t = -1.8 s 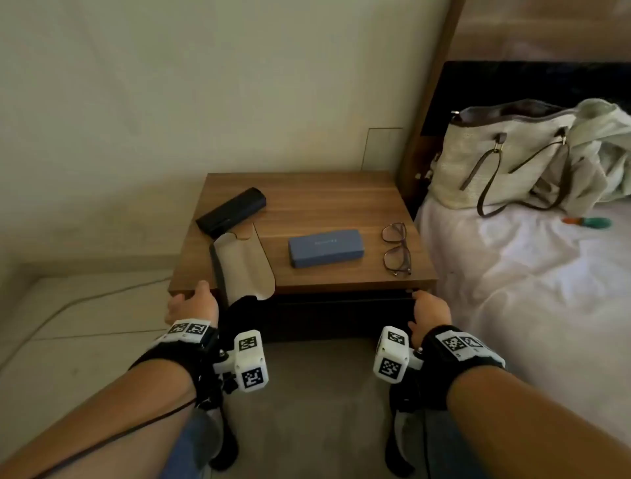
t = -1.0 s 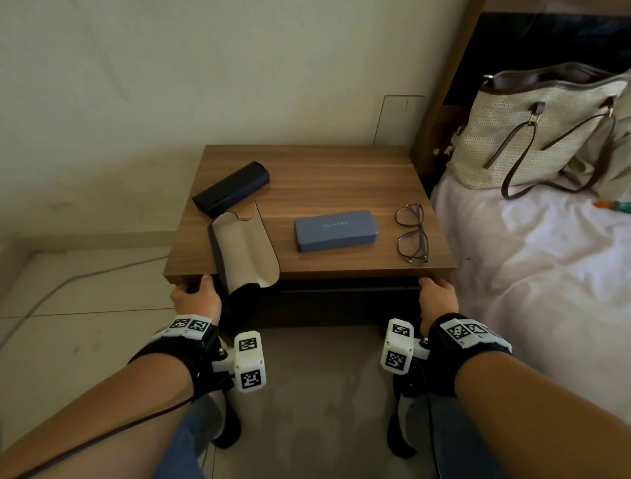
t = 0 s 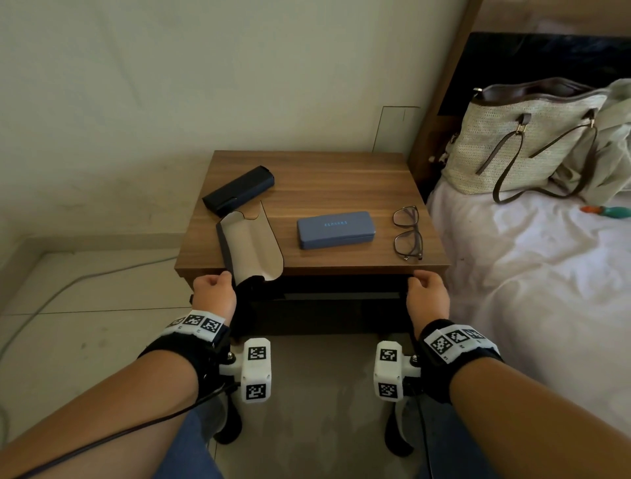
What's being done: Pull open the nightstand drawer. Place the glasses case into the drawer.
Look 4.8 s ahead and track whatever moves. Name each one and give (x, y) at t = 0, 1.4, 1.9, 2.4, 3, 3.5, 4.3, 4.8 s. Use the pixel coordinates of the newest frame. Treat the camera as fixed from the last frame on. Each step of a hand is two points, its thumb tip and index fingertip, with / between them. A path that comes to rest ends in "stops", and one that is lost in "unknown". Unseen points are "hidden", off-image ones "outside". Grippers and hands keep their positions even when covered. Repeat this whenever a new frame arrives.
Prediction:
wooden drawer with black front: (317, 290) (316, 335) (316, 348) (321, 337) stops
blue glasses case: (336, 229) (336, 229) (336, 229) (336, 229) (336, 229) (336, 228) (351, 268) (348, 307)
left hand: (224, 274)/(222, 280) (236, 315)/(231, 327) (242, 336)/(234, 344) (243, 279)/(237, 299) (316, 258)/(310, 256) (329, 236)/(303, 225) (322, 264)/(314, 264) (317, 294)/(309, 297)
right hand: (415, 280)/(415, 272) (400, 327)/(399, 336) (403, 344)/(410, 358) (376, 318)/(381, 323) (367, 250)/(371, 247) (362, 230)/(377, 220) (387, 258)/(389, 259) (379, 299)/(383, 299)

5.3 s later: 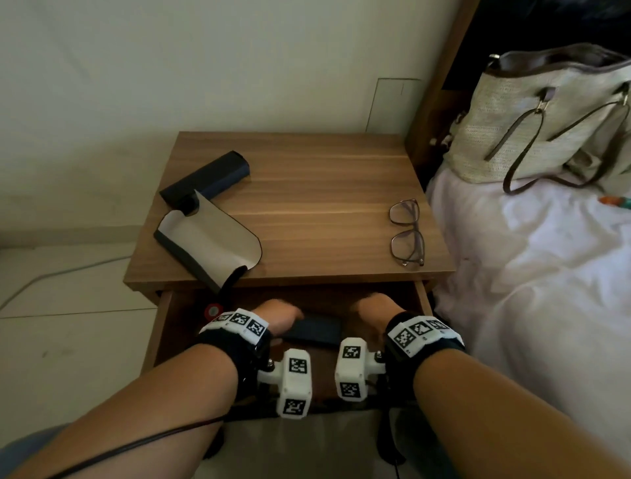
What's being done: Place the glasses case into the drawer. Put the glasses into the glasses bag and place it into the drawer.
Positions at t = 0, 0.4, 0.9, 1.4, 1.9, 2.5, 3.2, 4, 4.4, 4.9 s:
blue glasses case: (314, 330) (308, 327) (309, 312) (320, 297) (320, 303) stops
thin-framed eyeglasses: (406, 232) (406, 232) (406, 232) (406, 232) (406, 232) (406, 232) (406, 232) (406, 232) (405, 231) (392, 225)
black glasses pouch with beige lining: (208, 244) (208, 244) (208, 244) (208, 244) (208, 244) (208, 244) (210, 249) (297, 239) (338, 246) (339, 246)
left hand: (296, 315)/(294, 304) (282, 314)/(269, 311) (288, 310)/(279, 312) (295, 296)/(286, 300) (291, 303)/(264, 292) (232, 300)/(233, 296) (219, 278)/(215, 277) (292, 267)/(278, 250) (326, 277)/(315, 244) (328, 260)/(319, 244)
right hand: (356, 305)/(353, 304) (339, 315)/(341, 322) (335, 311)/(333, 317) (352, 292)/(356, 293) (343, 296)/(346, 299) (332, 299)/(337, 299) (354, 297)/(353, 297) (421, 226)/(410, 230) (424, 223)/(417, 223) unknown

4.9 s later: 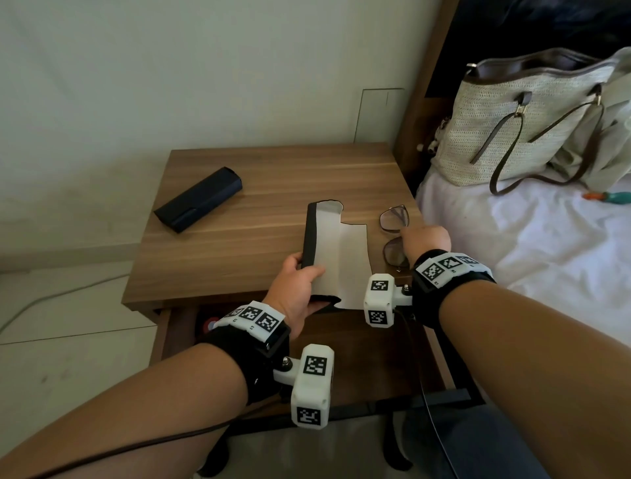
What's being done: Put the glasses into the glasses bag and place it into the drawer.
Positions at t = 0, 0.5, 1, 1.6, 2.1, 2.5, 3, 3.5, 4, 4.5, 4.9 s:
thin-framed eyeglasses: (384, 231) (369, 225) (332, 248) (312, 261) (283, 261) (275, 260) hidden hidden hidden hidden hidden
black glasses pouch with beige lining: (333, 255) (318, 254) (313, 266) (309, 284) (296, 286) (288, 282) (277, 299) (268, 301) (287, 322) (297, 332) (305, 345)
left hand: (322, 269)/(314, 254) (308, 270)/(294, 251) (323, 292)/(307, 268) (320, 312)/(306, 282) (282, 305)/(287, 287) (277, 306)/(276, 281) (277, 306)/(289, 287) (272, 300)/(286, 295) (234, 294)/(237, 297) (243, 323)/(238, 313) (257, 329)/(260, 338)

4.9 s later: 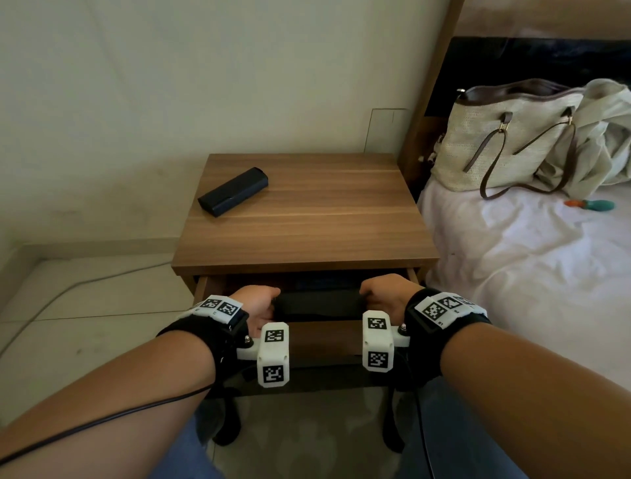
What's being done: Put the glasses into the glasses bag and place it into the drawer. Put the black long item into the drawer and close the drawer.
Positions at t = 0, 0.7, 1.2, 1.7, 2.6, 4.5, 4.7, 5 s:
black glasses pouch with beige lining: (317, 304) (325, 312) (327, 316) stops
long black case: (233, 192) (233, 192) (233, 192) (233, 192) (233, 192) (248, 195) (263, 208) (292, 239)
left hand: (279, 291)/(280, 303) (297, 292)/(296, 305) (299, 297)/(296, 310) (295, 282)/(287, 298) (243, 218)/(252, 232) (221, 191)/(218, 201) (234, 200)/(231, 207) (261, 225)/(257, 231)
right hand: (363, 297)/(363, 294) (359, 297)/(361, 294) (357, 300)/(355, 303) (344, 287)/(348, 286) (277, 218)/(274, 224) unknown

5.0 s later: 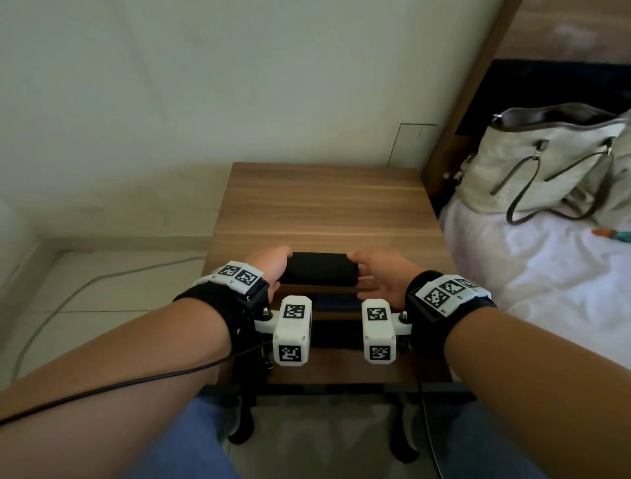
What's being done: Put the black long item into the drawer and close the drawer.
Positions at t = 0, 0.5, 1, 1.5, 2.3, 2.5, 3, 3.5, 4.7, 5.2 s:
wooden drawer with black front: (327, 356) (327, 356) (327, 356) (327, 356) (327, 356) (327, 356) (327, 356) (332, 363) (330, 322) (330, 301)
long black case: (320, 269) (345, 317) (350, 347) (347, 363) (344, 368) (344, 368) (344, 368) (344, 368) hidden hidden
left hand: (292, 254)/(285, 257) (319, 297)/(309, 303) (329, 320)/(322, 337) (325, 330)/(310, 347) (330, 326)/(314, 342) (334, 323)/(322, 342) (337, 341)/(336, 358) (334, 361)/(325, 378) (312, 305)/(297, 317) (306, 281)/(299, 302)
right hand: (346, 258)/(346, 264) (377, 295)/(378, 312) (384, 317)/(385, 337) (378, 326)/(378, 340) (372, 320)/(377, 343) (366, 322)/(368, 348) (368, 346)/(366, 375) (358, 360)/(359, 387) (366, 311)/(370, 323) (370, 285)/(367, 307)

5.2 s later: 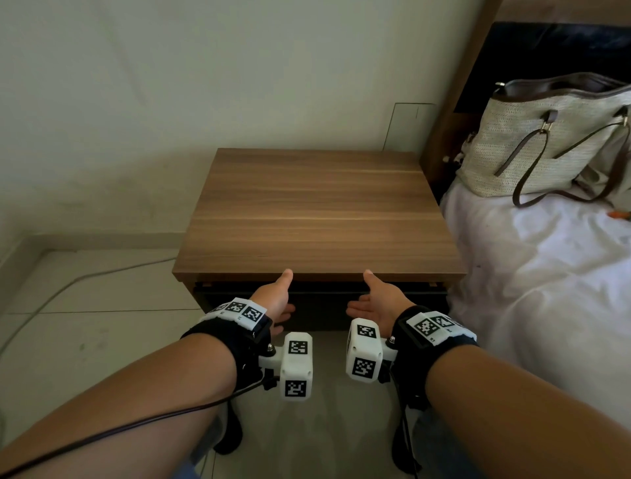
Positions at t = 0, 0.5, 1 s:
left hand: (291, 268)/(285, 293) (282, 266)/(288, 285) (287, 268)/(296, 284)

